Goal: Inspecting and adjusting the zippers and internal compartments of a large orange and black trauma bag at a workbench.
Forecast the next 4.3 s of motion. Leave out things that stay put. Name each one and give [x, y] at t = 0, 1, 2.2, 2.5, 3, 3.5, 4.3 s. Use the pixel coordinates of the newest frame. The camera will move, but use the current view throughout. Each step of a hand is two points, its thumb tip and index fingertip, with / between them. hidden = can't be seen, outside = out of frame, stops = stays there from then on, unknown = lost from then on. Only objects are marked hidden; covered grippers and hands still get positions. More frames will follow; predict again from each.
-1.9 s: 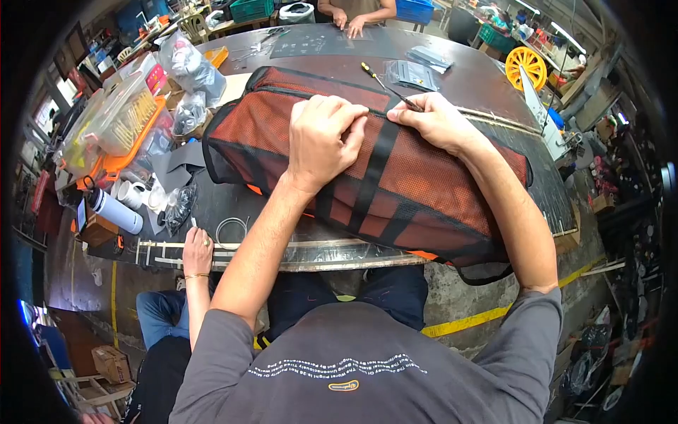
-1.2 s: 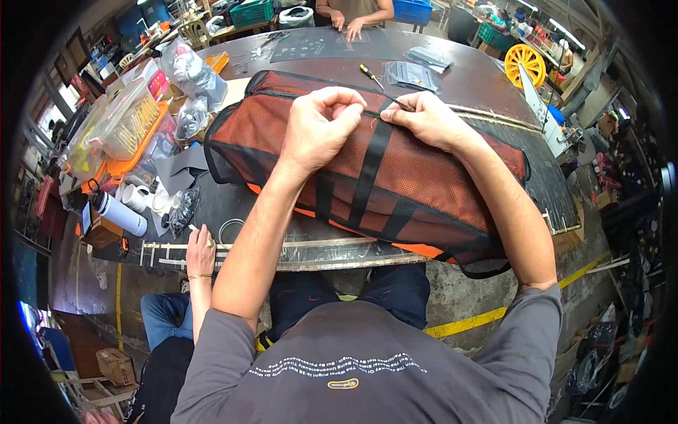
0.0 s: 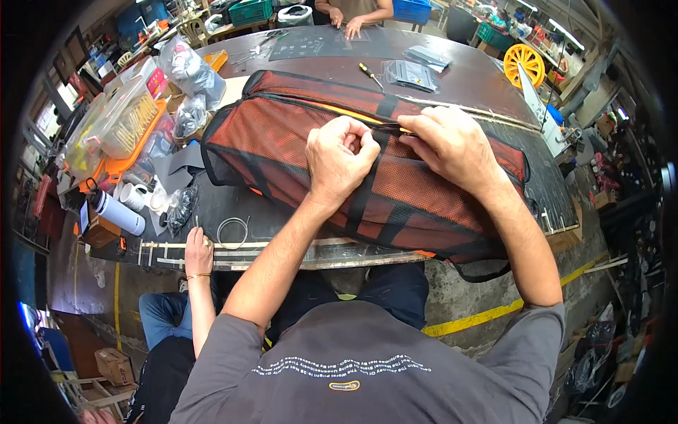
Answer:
orange and black trauma bag with mesh cover: [366, 173] [365, 170] [363, 169] [362, 169] [355, 164] [350, 170] [393, 152]
small black thread snips: [391, 128] [395, 118] [398, 105] [397, 106] [397, 115] [404, 124] [456, 102]
left hand: [367, 133]/[364, 134] [360, 135]/[358, 134] [316, 102]/[309, 104] [412, 233]/[408, 216] [289, 133]/[259, 101] [192, 120]/[191, 118] [311, 207]/[313, 185]
right hand: [407, 138]/[409, 123] [382, 126]/[397, 113] [379, 119]/[380, 123] [381, 120]/[381, 125] [383, 130]/[385, 134] [386, 138]/[389, 143] [454, 109]/[456, 104]

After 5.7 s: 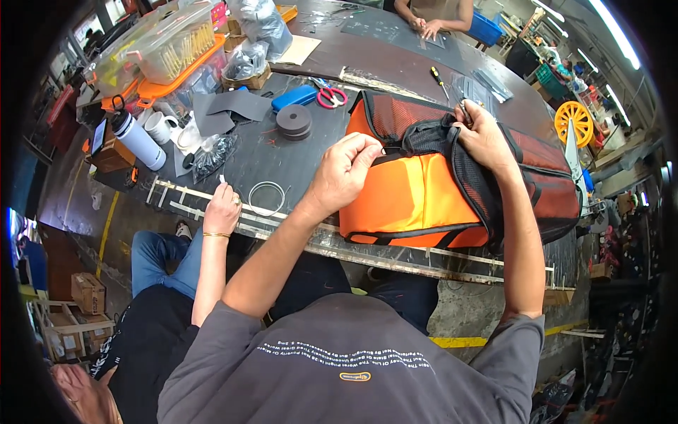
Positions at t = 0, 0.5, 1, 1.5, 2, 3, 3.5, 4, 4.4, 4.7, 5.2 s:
orange and black trauma bag with mesh cover: [461, 173] [465, 173] [469, 178] [469, 179] [475, 185] [465, 180] [465, 191] [465, 157] [469, 159] [458, 163] [455, 165]
small black thread snips: [466, 114] [500, 99] [435, 152] [430, 141] [424, 145] [591, 233] [596, 222] [565, 209] [553, 246] [549, 267] [555, 237]
left hand: [376, 150]/[375, 151] [375, 155]/[382, 147] [379, 150]/[382, 157] [380, 149]/[384, 151] [378, 144]/[385, 150] [435, 219]/[453, 202] [390, 272]/[388, 267] [374, 157]/[357, 146] [497, 181]/[528, 139] [463, 221]/[482, 179] [443, 212]/[481, 192]
right hand: [454, 124]/[461, 122] [474, 100]/[485, 101] [425, 161]/[421, 138] [424, 156]/[426, 139] [414, 161]/[417, 143] [582, 216]/[580, 226] [590, 213]/[586, 217] [556, 196]/[560, 209] [545, 229]/[544, 241] [546, 245]/[549, 254] [547, 220]/[550, 229]

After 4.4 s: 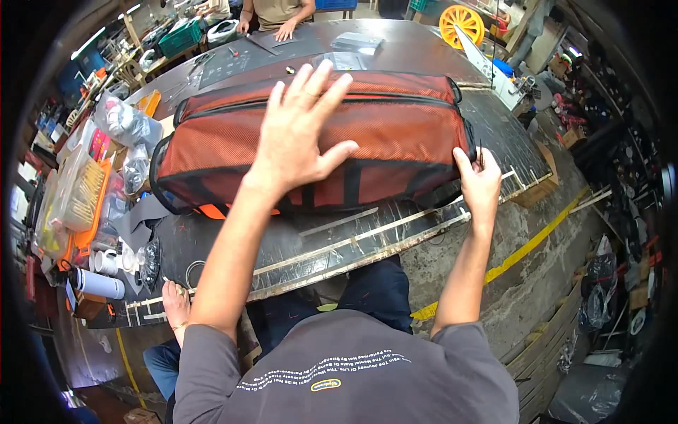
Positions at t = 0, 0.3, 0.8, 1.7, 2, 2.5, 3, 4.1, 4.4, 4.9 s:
orange and black trauma bag with mesh cover: [316, 143] [315, 152] [318, 153] [308, 169] [304, 174] [293, 192] [298, 197] [316, 191] [317, 192] [310, 187]
small black thread snips: [479, 159] [487, 184] [479, 147] [417, 152] [401, 154] [396, 212] [406, 211] [314, 224] [313, 222] [319, 203]
left hand: [350, 145]/[347, 82] [360, 199]/[351, 149] [336, 202]/[356, 162] [349, 219]/[368, 186] [348, 224]/[368, 193] [203, 190]/[199, 178] [193, 208]/[178, 190] [211, 212]/[215, 217] [232, 227]/[232, 230] [236, 215]/[233, 204]
right hand: [457, 148]/[466, 160] [468, 164]/[481, 170] [456, 137]/[470, 143] [411, 148]/[416, 139] [386, 153]/[393, 146] [382, 189]/[386, 184] [393, 186]/[395, 182] [293, 210]/[300, 203] [293, 219]/[293, 198] [292, 183]/[292, 175]

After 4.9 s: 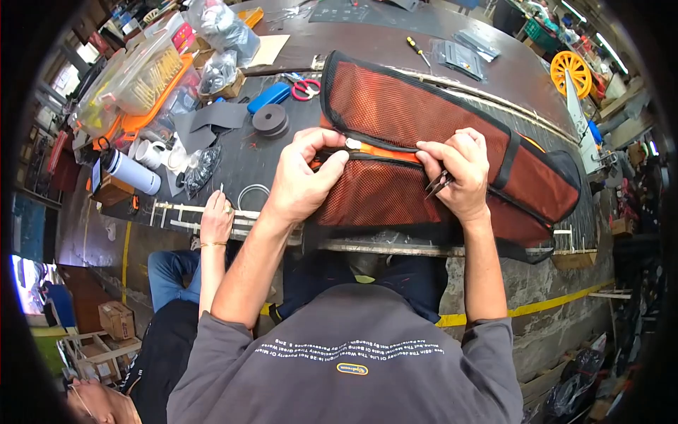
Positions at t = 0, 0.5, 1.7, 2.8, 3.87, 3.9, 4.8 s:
orange and black trauma bag with mesh cover: [434, 164] [446, 157] [441, 148] [446, 159] [447, 152] [447, 149] [440, 152]
small black thread snips: [438, 183] [421, 138] [385, 108] [374, 119] [400, 149] [405, 149] [387, 131]
left hand: [343, 158]/[342, 146] [342, 128]/[339, 123] [348, 114]/[343, 115] [340, 120]/[337, 123] [349, 162]/[344, 132] [355, 170]/[345, 133] [343, 160]/[350, 147]
right hand: [418, 152]/[423, 146] [398, 124]/[407, 116] [386, 105]/[387, 100] [379, 118]/[381, 114] [394, 135]/[396, 127] [398, 136]/[400, 128] [394, 139]/[395, 121]

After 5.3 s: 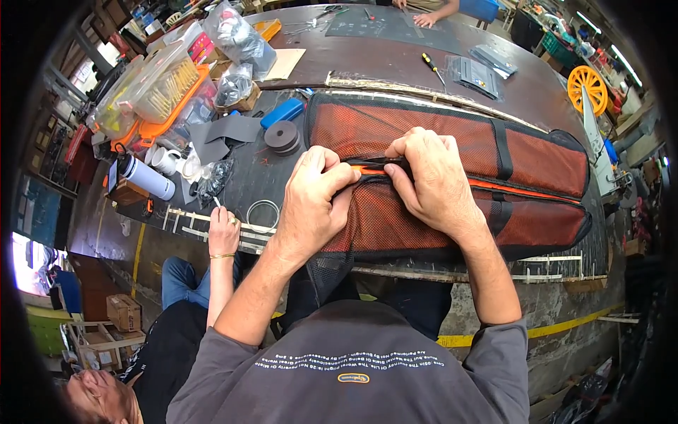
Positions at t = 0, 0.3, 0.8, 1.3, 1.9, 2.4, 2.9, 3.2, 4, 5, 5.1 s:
orange and black trauma bag with mesh cover: [441, 182] [442, 183] [442, 190] [440, 197] [440, 196] [443, 190] [442, 156] [445, 157] [444, 197] [439, 196] [439, 194]
small black thread snips: [386, 162] [383, 163] [385, 172] [398, 182] [414, 194] [406, 187] [381, 88] [371, 116] [362, 169] [362, 154] [361, 153]
left hand: [345, 185]/[349, 174] [347, 186]/[350, 176] [345, 170]/[345, 170] [355, 182]/[363, 167] [351, 186]/[360, 173] [356, 192]/[352, 186] [352, 96]/[336, 92] [352, 142]/[331, 121] [336, 178]/[327, 180] [345, 171]/[334, 170] [345, 172]/[334, 169]
right hand: [391, 169]/[393, 154] [389, 169]/[392, 155] [393, 175]/[395, 165] [394, 196]/[397, 189] [408, 201]/[415, 182] [400, 175]/[407, 170] [388, 90]/[394, 85] [379, 113]/[384, 107] [365, 167]/[365, 161] [362, 157]/[364, 151] [363, 156]/[363, 150]

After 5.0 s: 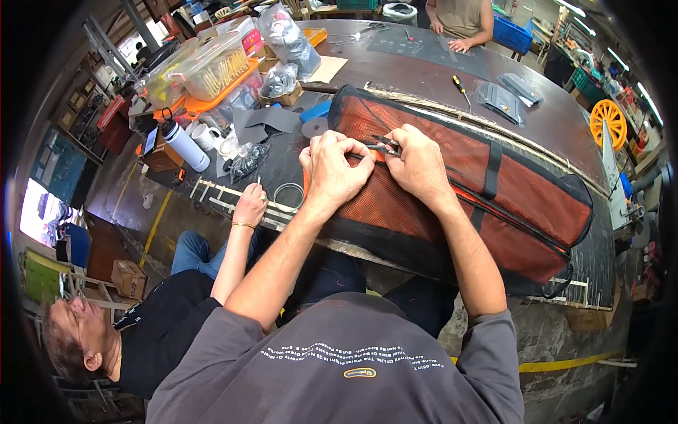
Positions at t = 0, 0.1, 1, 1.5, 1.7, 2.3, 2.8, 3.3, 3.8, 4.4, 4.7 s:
small black thread snips: [387, 145] [386, 144] [401, 151] hidden hidden hidden hidden hidden hidden hidden hidden
left hand: [370, 159]/[362, 157] [371, 159]/[362, 156] [368, 155]/[364, 152] [368, 159]/[363, 154] [368, 161]/[363, 155] [364, 165]/[361, 159] [362, 165]/[360, 159] [360, 167]/[359, 161] [360, 171]/[358, 164] [362, 176]/[362, 169] [359, 181]/[359, 175]
right hand: [386, 147]/[389, 144] [387, 146]/[388, 143] [401, 163]/[402, 141] [395, 166]/[387, 148] [396, 165]/[389, 148] [392, 169]/[388, 157] [390, 169]/[388, 159] [389, 172]/[387, 157] [390, 177]/[386, 162] [390, 177]/[387, 160] [390, 186]/[383, 172]

